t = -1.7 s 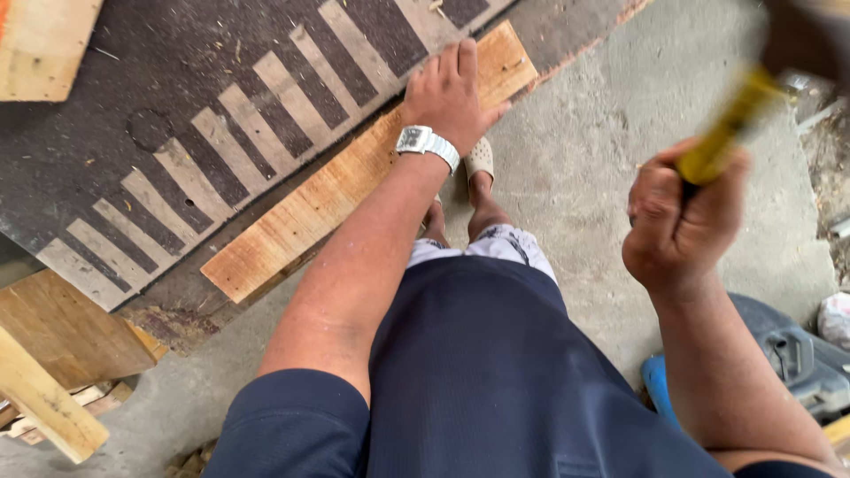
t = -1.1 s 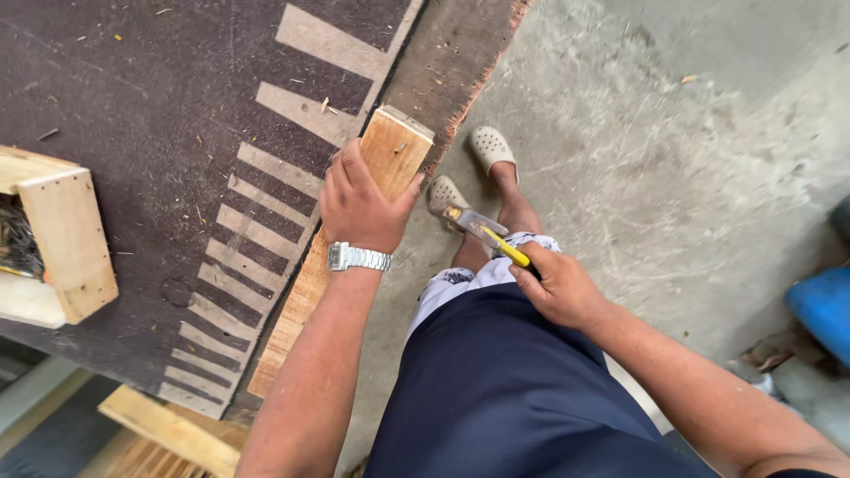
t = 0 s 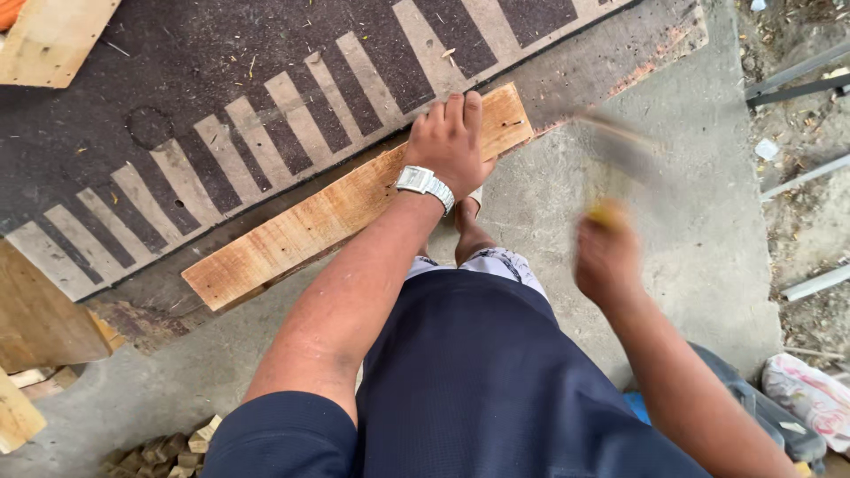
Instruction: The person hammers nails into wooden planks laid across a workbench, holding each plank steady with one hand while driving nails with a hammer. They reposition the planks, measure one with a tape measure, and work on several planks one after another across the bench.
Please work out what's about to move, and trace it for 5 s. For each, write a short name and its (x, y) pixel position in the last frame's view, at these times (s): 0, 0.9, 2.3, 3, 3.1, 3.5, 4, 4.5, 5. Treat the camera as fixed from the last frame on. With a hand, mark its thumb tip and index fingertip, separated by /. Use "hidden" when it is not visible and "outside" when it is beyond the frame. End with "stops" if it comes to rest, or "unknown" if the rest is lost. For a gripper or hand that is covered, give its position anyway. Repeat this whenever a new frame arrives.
yellow-handled claw hammer: (608, 193) (585, 184) (532, 336) (525, 330) (520, 331) (513, 336) (490, 360) (432, 374) (299, 337)
wooden plank with blocks attached: (356, 199) (358, 194) (334, 198) (334, 198) (334, 198) (334, 198) (301, 248) (274, 262) (249, 276)
left hand: (492, 161)/(471, 93) (485, 161)/(465, 94) outside outside outside outside (249, 301)/(201, 241) (257, 295)/(213, 249) (257, 291)/(217, 248)
right hand: (597, 224)/(598, 228) (574, 199)/(587, 199) (505, 315)/(515, 324) (500, 323)/(510, 329) (501, 316)/(511, 322) (501, 355)/(513, 357) (480, 379)/(486, 388) (424, 395)/(430, 399) (294, 366)/(288, 350)

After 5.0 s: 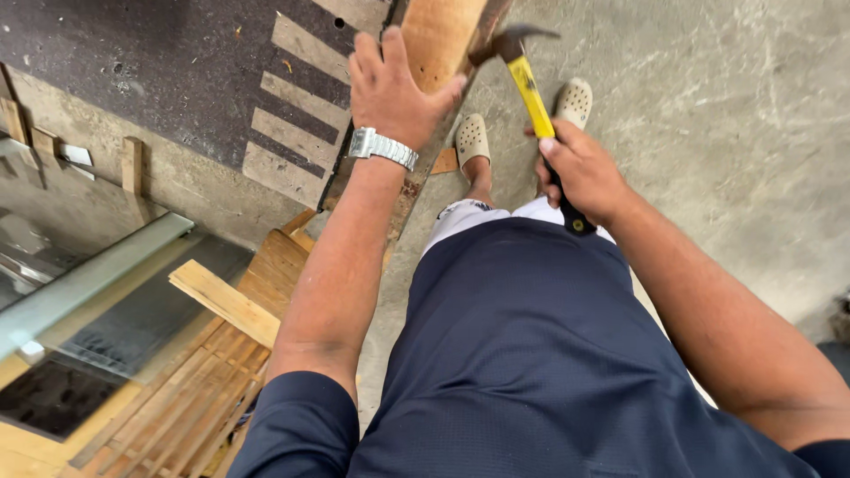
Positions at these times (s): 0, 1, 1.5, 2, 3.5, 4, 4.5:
yellow-handled claw hammer: (535, 109) (558, 108) (558, 126) (553, 133) (528, 148) (523, 139) (522, 140)
wooden plank with blocks attached: (441, 29) (443, 68) (439, 77) (440, 77) hidden (440, 58) (445, 8)
left hand: (457, 81)/(390, 26) (420, 36)/(417, 26) (419, 42)/(410, 55) (421, 39)/(416, 43) unknown
right hand: (548, 146)/(529, 140) (559, 85)/(541, 85) (536, 79)/(529, 97) (530, 77)/(521, 96) (539, 175)/(537, 189) (536, 172)/(535, 187) (533, 175)/(527, 186)

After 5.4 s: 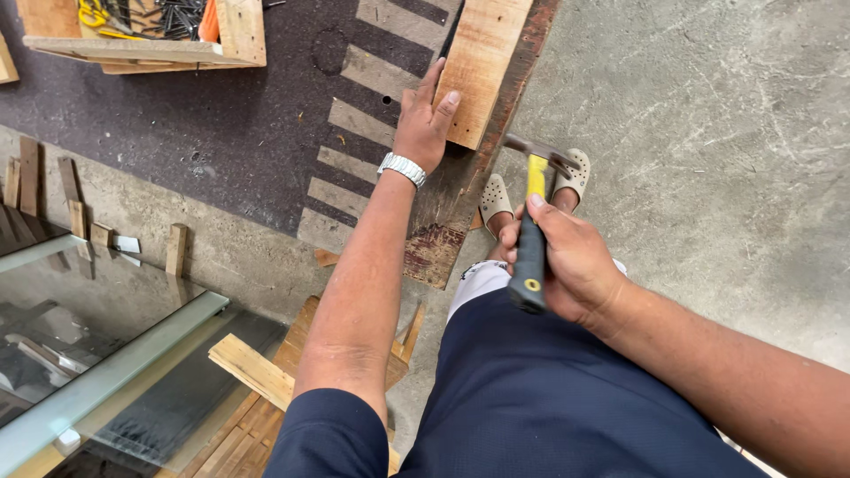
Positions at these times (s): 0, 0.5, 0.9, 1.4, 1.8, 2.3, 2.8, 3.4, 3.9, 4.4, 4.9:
yellow-handled claw hammer: (535, 193) (522, 194) (569, 204) (503, 200) (503, 215) (599, 238) (621, 214) (692, 134) (681, 98) (668, 69) (588, 31)
wooden plank with blocks attached: (487, 53) (484, 67) (476, 87) (473, 102) (473, 100) (477, 76) stops
handful of dark nails: hidden hidden hidden hidden hidden (374, 169) (408, 193) (432, 112) hidden hidden hidden
single steel nail: hidden hidden hidden hidden hidden hidden hidden (454, 94) (425, 103) (441, 106) (456, 109)
left hand: (457, 97)/(439, 59) (458, 99)/(438, 59) (461, 101)/(434, 59) (460, 103)/(435, 68) (460, 101)/(435, 65) (361, 147)/(372, 149) (395, 178)/(401, 177) (446, 97)/(441, 96) (429, 104)/(422, 90) (446, 82)/(447, 100) (458, 87)/(460, 103)
right hand: (529, 196)/(513, 215) (527, 200)/(512, 221) (570, 234)/(567, 237) (536, 228)/(528, 201) (541, 241)/(530, 213) (622, 269)/(624, 250) (645, 248)/(645, 227) (731, 161)/(723, 140) (730, 118)/(714, 99) (709, 93)/(687, 81) (623, 50)/(613, 34)

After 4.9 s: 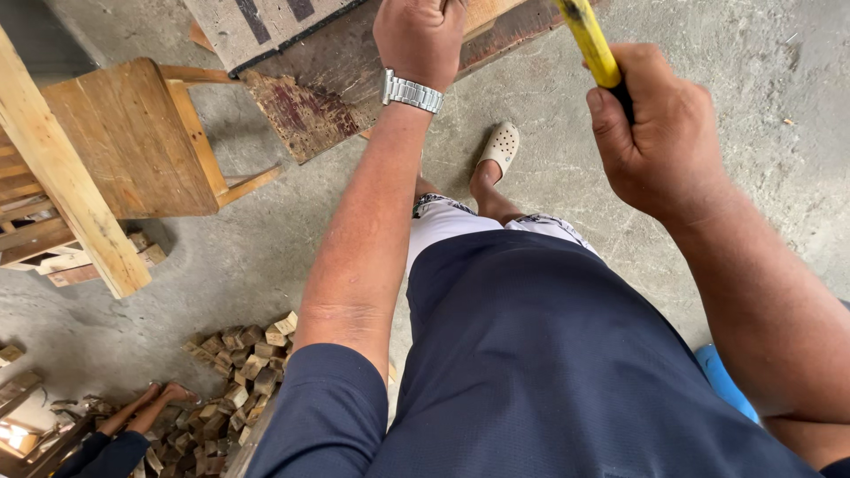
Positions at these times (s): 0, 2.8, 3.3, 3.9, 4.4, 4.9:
yellow-handled claw hammer: (592, 46) (546, 136) (538, 121) (565, 18) (558, 25) outside
wooden plank with blocks attached: (486, 11) hidden hidden outside outside outside
right hand: (597, 91)/(603, 71) (572, 172)/(571, 136) (567, 160)/(565, 125) (585, 82)/(592, 73) (575, 63)/(586, 58) (649, 36)/(643, 27)

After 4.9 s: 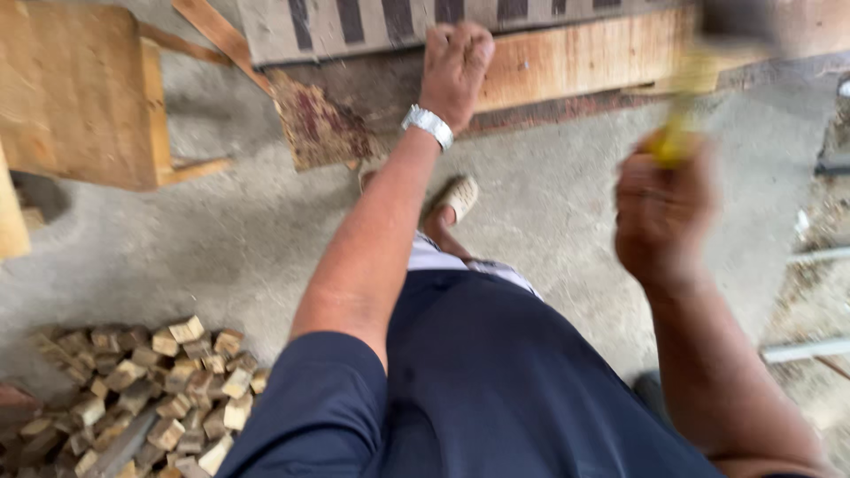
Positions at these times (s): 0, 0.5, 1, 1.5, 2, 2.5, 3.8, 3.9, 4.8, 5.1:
yellow-handled claw hammer: (688, 100) (734, 204) (556, 119) (624, 192) (571, 212) (528, 220) (509, 212) (509, 211) (529, 193) (528, 186)
wooden plank with blocks attached: (651, 50) (657, 52) (652, 59) (521, 80) stops
handful of dark nails: hidden hidden hidden hidden (402, 149) (415, 77) hidden hidden hidden hidden
single steel nail: hidden hidden hidden hidden hidden (448, 89) (481, 91) (484, 94) (490, 105) (485, 105)
left hand: (490, 45)/(487, 42) (482, 46)/(480, 44) (476, 49)/(475, 46) (402, 47)/(391, 22) (398, 132)/(398, 126) (440, 79)/(435, 77) (482, 102)/(485, 99) (484, 105)/(486, 98) stops
right hand: (640, 160)/(636, 153) (628, 159)/(635, 160) (563, 164)/(579, 162) (605, 218)/(604, 225) (559, 236)/(559, 243) (518, 250)/(517, 255) (490, 240)/(488, 245) (491, 238)/(490, 242) (516, 220)/(524, 211) (512, 216)/(523, 210)

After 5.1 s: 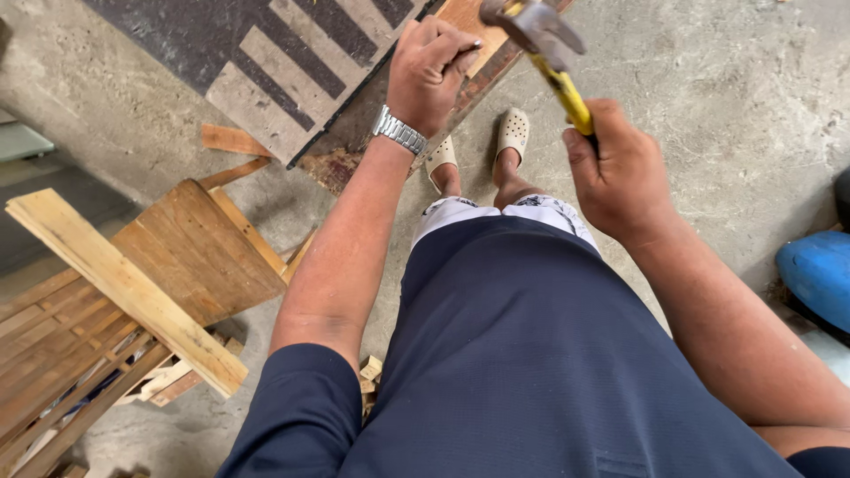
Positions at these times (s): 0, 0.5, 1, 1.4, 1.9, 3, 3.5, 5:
yellow-handled claw hammer: (566, 93) (611, 76) (758, 53) (809, 38) (817, 87) (542, 100) (564, 52) (735, 168)
wooden plank with blocks attached: (470, 20) (492, 5) outside outside outside outside outside outside
left hand: (478, 50)/(478, 39) (486, 76)/(434, 7) (487, 70)/(432, 2) (494, 70)/outside (493, 70)/outside (497, 71)/outside (499, 64)/outside outside
right hand: (568, 132)/(575, 118) (602, 131)/(605, 116) (675, 127)/(683, 111) (675, 108)/(678, 104) (676, 126)/(671, 124) (573, 119)/(585, 117) (575, 108)/(595, 104) (732, 176)/(733, 186)

